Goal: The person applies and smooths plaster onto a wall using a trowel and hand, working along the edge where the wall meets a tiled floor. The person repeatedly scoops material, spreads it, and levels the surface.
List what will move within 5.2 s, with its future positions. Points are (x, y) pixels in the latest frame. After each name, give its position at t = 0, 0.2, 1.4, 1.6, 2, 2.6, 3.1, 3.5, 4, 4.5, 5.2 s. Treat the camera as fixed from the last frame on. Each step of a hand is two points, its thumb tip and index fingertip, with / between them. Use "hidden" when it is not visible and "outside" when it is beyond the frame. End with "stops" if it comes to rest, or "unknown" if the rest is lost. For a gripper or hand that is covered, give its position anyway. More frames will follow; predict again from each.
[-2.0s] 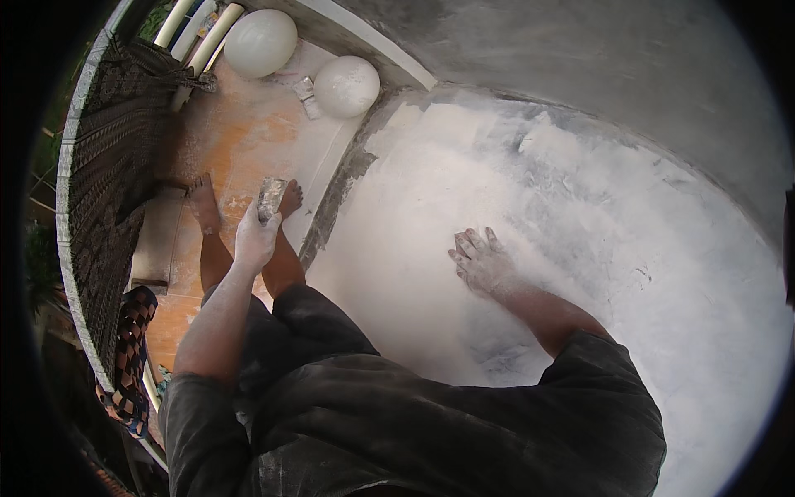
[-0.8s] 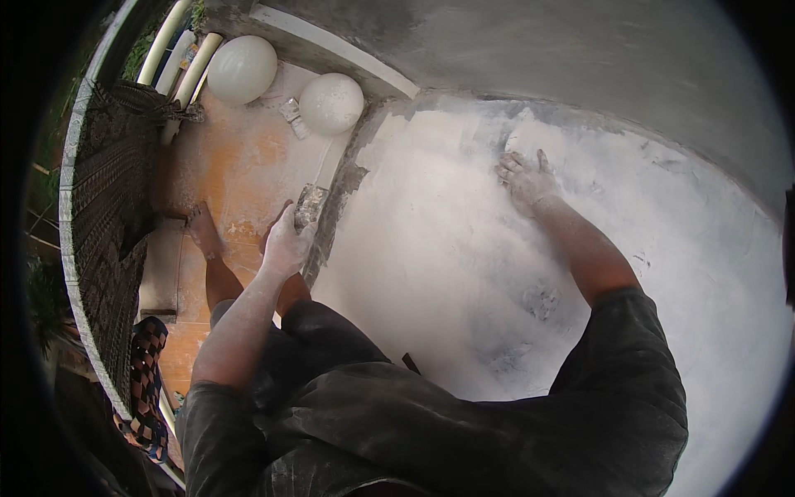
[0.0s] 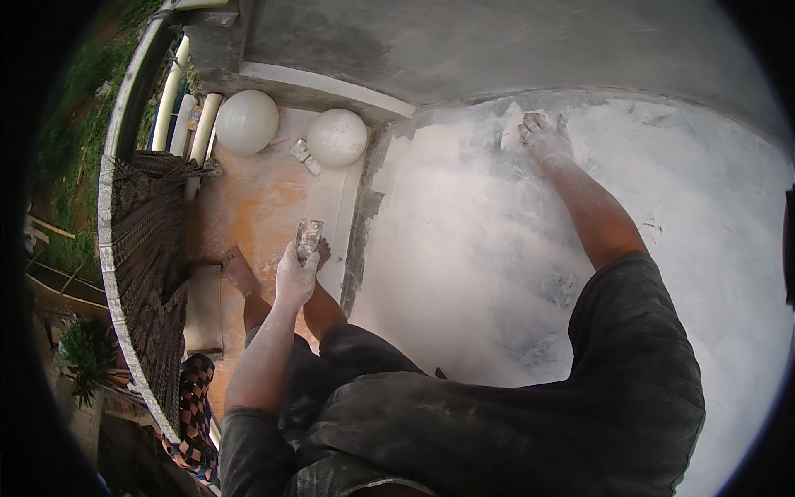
metal putty knife with grey and yellow handle: (307, 241) (301, 239) (329, 244) (345, 249) (317, 256) (309, 263) (307, 276) (302, 273) (290, 275) (286, 282) (283, 273)
reddish-brown sandpaper piece: (532, 117) (528, 140) (491, 289) (496, 237) (499, 137) hidden hidden hidden hidden hidden hidden
left hand: (312, 252)/(301, 244) (310, 251)/(299, 244) (335, 257)/(319, 243) (345, 262)/(328, 244) (323, 268)/(309, 255) (314, 273)/(302, 264) (311, 286)/(301, 278) (305, 280)/(297, 277) (294, 278)/(288, 275) stops
right hand: (515, 173)/(506, 157) (498, 243)/(491, 234) (507, 270)/(495, 261) (523, 191)/(517, 169) (481, 203)/(470, 187) (446, 289)/(439, 285) (419, 275)/(416, 275) (400, 293)/(397, 289) (386, 259)/(385, 256) (378, 227)/(376, 222) (380, 230)/(377, 218)

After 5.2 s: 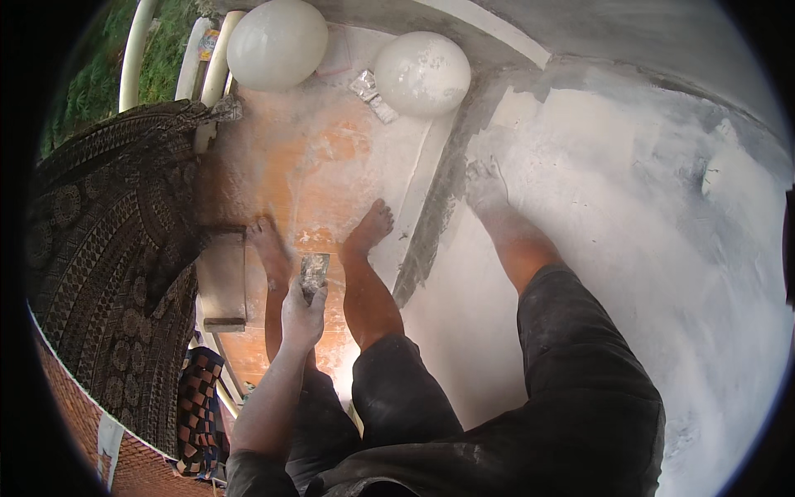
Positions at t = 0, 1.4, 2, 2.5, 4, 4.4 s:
metal putty knife with grey and yellow handle: (313, 276) hidden hidden hidden (284, 436) (348, 429)
reddish-brown sandpaper piece: hidden hidden hidden hidden (279, 341) (207, 450)

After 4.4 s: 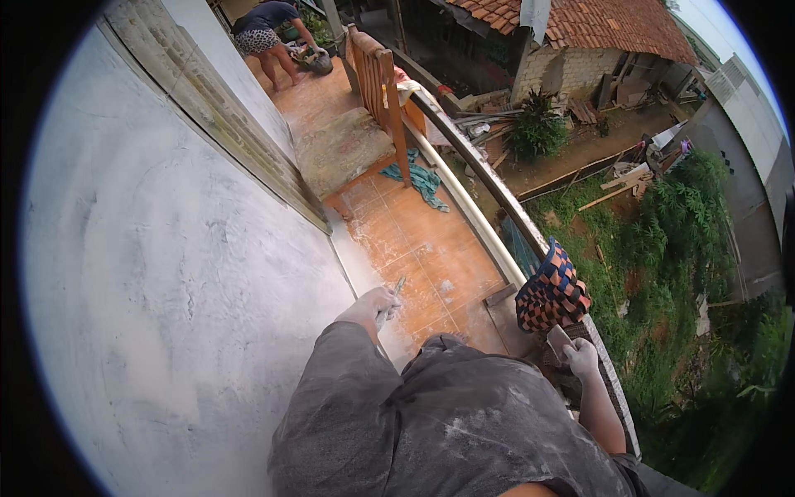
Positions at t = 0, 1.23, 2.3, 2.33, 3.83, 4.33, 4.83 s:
metal putty knife with grey and yellow handle: (393, 298) (402, 395) (413, 462) (412, 459) hidden outside outside
reddish-brown sandpaper piece: (560, 342) (526, 348) (435, 328) (431, 324) (444, 399) (456, 395) (466, 369)
left hand: (389, 309)/(383, 309) (410, 406)/(404, 405) (426, 458)/(424, 456) (425, 458)/(423, 457) (495, 488)/(495, 491) outside outside
right hand: (563, 350)/(566, 354) (532, 351)/(536, 350) (439, 328)/(439, 320) (435, 328)/(435, 319) (453, 400)/(446, 401) (457, 397)/(448, 393) (465, 370)/(455, 370)

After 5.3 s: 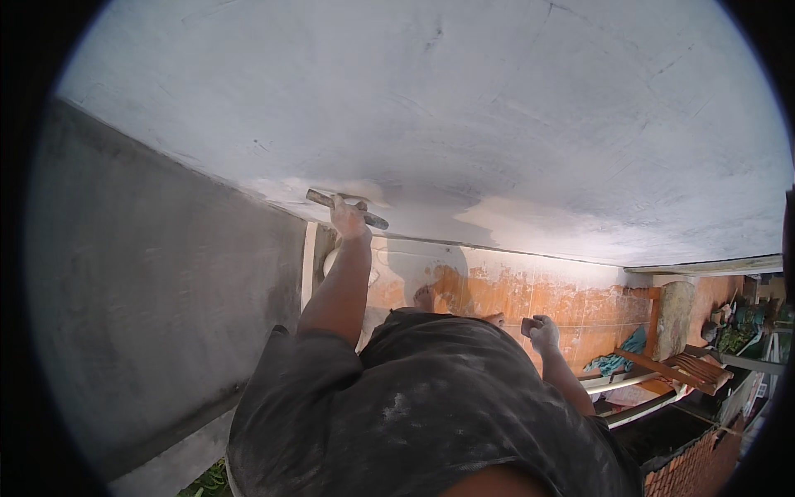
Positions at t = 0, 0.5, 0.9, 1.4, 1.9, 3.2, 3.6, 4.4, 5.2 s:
metal putty knife with grey and yellow handle: (344, 209) (298, 194) (269, 172) (307, 188) (405, 236) (429, 210) (443, 225) (468, 238) (500, 248)
reddish-brown sandpaper piece: (528, 327) (538, 309) (525, 300) (509, 298) (526, 329) (515, 347) (514, 355) (519, 312) (495, 278)
left hand: (333, 194)/(339, 193) (286, 181)/(296, 179) (267, 165)/(270, 162) (315, 170)/(298, 168) (414, 234)/(407, 225) (420, 219)/(416, 210) (434, 235)/(427, 227) (462, 254)/(454, 246) (500, 267)/(495, 261)
right hand: (535, 330)/(534, 319) (544, 312)/(543, 299) (521, 298)/(526, 291) (510, 302)/(515, 295) (525, 329)/(527, 331) (517, 346)/(509, 350) (517, 354)/(508, 359) (523, 313)/(516, 315) (494, 289)/(487, 286)

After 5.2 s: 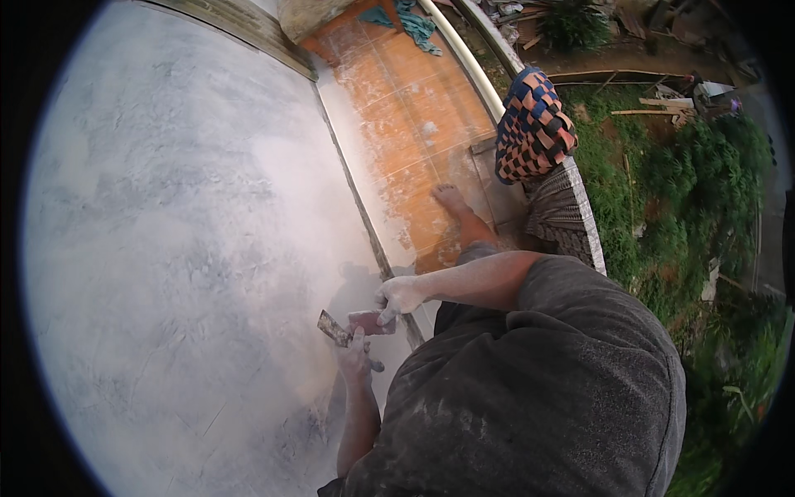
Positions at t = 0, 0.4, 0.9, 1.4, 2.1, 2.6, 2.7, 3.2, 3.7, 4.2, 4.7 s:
metal putty knife with grey and yellow handle: (344, 338) (340, 339) (330, 339) (311, 307) (211, 223) (239, 184) (238, 183) (247, 160) (273, 162) stops
reddish-brown sandpaper piece: (371, 323) (366, 324) (346, 319) (320, 273) (335, 140) hidden hidden hidden hidden hidden hidden
left hand: (358, 327)/(359, 326) (353, 328)/(353, 329) (335, 325)/(339, 318) (318, 299)/(326, 301) (220, 221)/(213, 221) (235, 185)/(228, 173) (235, 180)/(229, 176) (255, 165)/(256, 160) (274, 168)/(281, 160) (276, 171)/(282, 162) (281, 165)/(282, 162)
right hand: (379, 325)/(386, 317) (375, 327)/(378, 316) (346, 340)/(346, 319) (323, 266)/(318, 271) (333, 141)/(332, 136) (318, 159)/(318, 151) (318, 157)/(319, 149) (318, 163)/(321, 157) (316, 152)/(321, 149) (320, 142)/(323, 136) (319, 152)/(322, 147)

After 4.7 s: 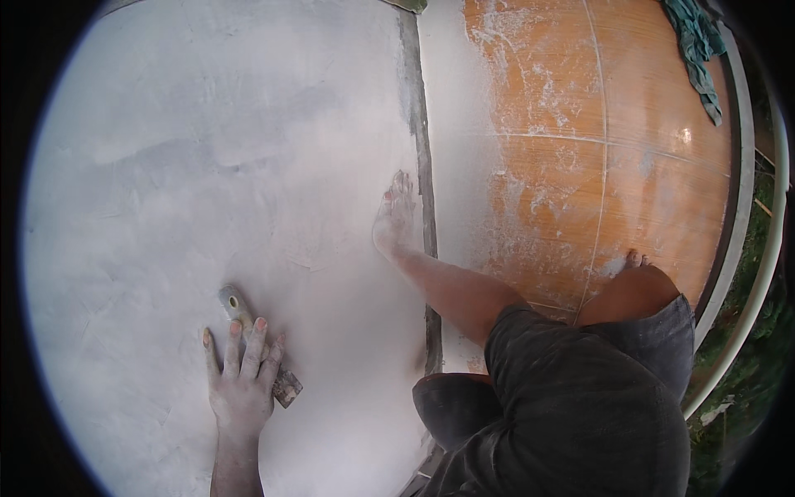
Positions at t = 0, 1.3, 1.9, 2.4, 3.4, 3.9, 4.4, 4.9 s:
metal putty knife with grey and yellow handle: (260, 347) (262, 347) (264, 346) (262, 343) (259, 343) (256, 336) (318, 352) (431, 256)
left hand: (271, 361)/(275, 339) (272, 364)/(276, 342) (272, 360)/(275, 339) (271, 359)/(275, 337) (269, 356)/(270, 333) (265, 348)/(266, 328) (327, 355)/(325, 332) (238, 457)/(201, 457)
right hand: (385, 208)/(396, 185) (391, 217)/(401, 194) (396, 216)/(407, 194) (394, 225)/(405, 204) (405, 219)/(415, 204) (413, 277)/(423, 257) (353, 336)/(350, 298) (430, 281)/(435, 257)

